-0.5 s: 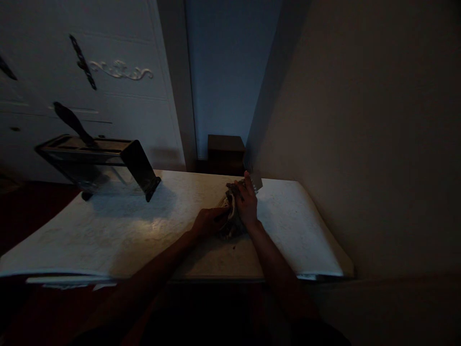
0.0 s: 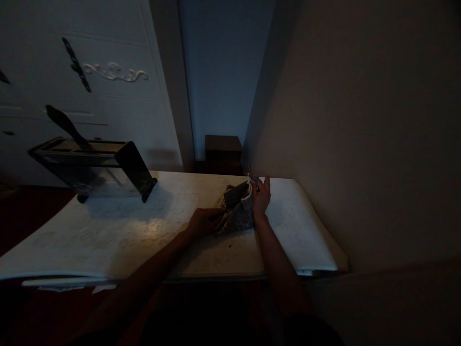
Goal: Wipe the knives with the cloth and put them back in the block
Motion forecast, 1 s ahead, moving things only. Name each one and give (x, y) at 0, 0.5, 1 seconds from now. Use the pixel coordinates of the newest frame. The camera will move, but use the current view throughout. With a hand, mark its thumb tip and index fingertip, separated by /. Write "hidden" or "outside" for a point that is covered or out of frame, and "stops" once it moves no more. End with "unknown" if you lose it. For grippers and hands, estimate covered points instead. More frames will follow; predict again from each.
cleaver with black handle: (232, 199) (228, 194) (184, 190)
left hand: (222, 217)/(226, 211) (222, 214)/(222, 208) (174, 223)/(174, 213)
right hand: (253, 182)/(253, 176) (258, 185)/(256, 183) (256, 190)/(257, 187)

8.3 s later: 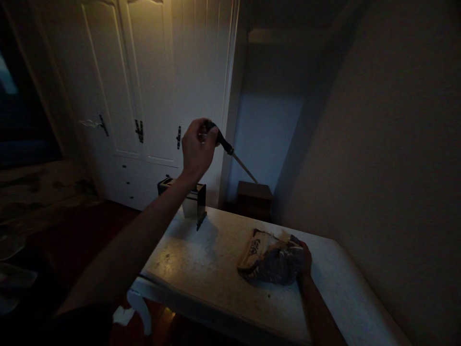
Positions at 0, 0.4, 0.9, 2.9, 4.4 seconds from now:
slim knife with black handle: (232, 153) (280, 231) (283, 243) (264, 238) (280, 236)
left hand: (216, 129)/(213, 125) (260, 221)/(255, 215) (264, 237)/(258, 231) (256, 238)/(254, 240) (267, 240)/(264, 247)
right hand: (292, 244)/(293, 241) (297, 245)/(297, 241) (304, 247)/(294, 246) unknown

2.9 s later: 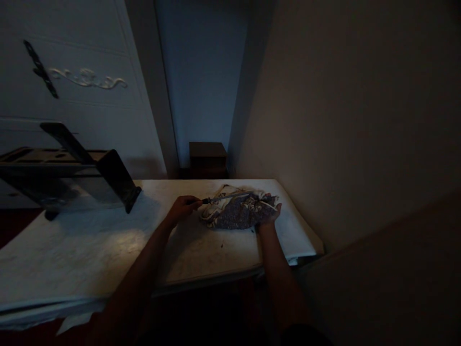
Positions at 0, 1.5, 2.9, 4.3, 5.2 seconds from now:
slim knife with black handle: (212, 200) (226, 194) (228, 184) (252, 185) (241, 189)
left hand: (203, 203)/(202, 204) (214, 202)/(212, 209) (218, 205)/(214, 199) (222, 215)/(224, 206) (217, 207)/(218, 200)

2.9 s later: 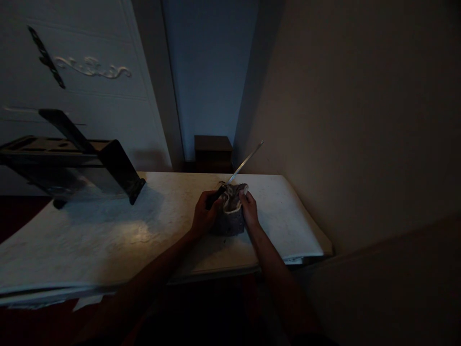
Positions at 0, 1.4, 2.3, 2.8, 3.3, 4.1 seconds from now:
slim knife with black handle: (232, 178) (257, 180) (246, 183) (246, 186) (245, 189) (238, 191)
patterned grey and beige cloth: (230, 212) (224, 206) (220, 214) (220, 213) (219, 214) (217, 217)
left hand: (221, 199)/(217, 194) (225, 210)/(228, 201) (220, 202)/(221, 194) (223, 205)/(224, 200) (227, 211)/(228, 200) (219, 201)/(218, 196)
right hand: (241, 192)/(237, 191) (246, 190)/(245, 193) (235, 197)/(231, 195) (234, 197)/(232, 195) (232, 200)/(230, 196) (230, 199)/(227, 198)

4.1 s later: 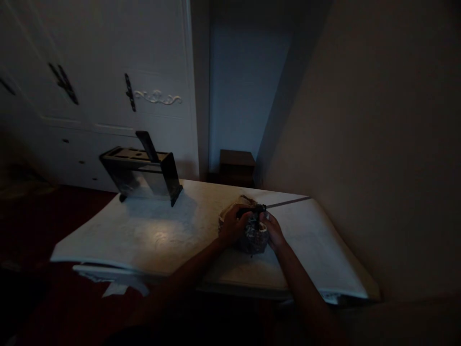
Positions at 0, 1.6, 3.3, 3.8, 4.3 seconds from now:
slim knife with black handle: (269, 207) (78, 83) (123, 133) (131, 150) (133, 150)
left hand: (249, 213)/(248, 209) (44, 2)/(45, 28) (125, 100)/(115, 111) (134, 130)/(126, 140) (135, 136)/(129, 139)

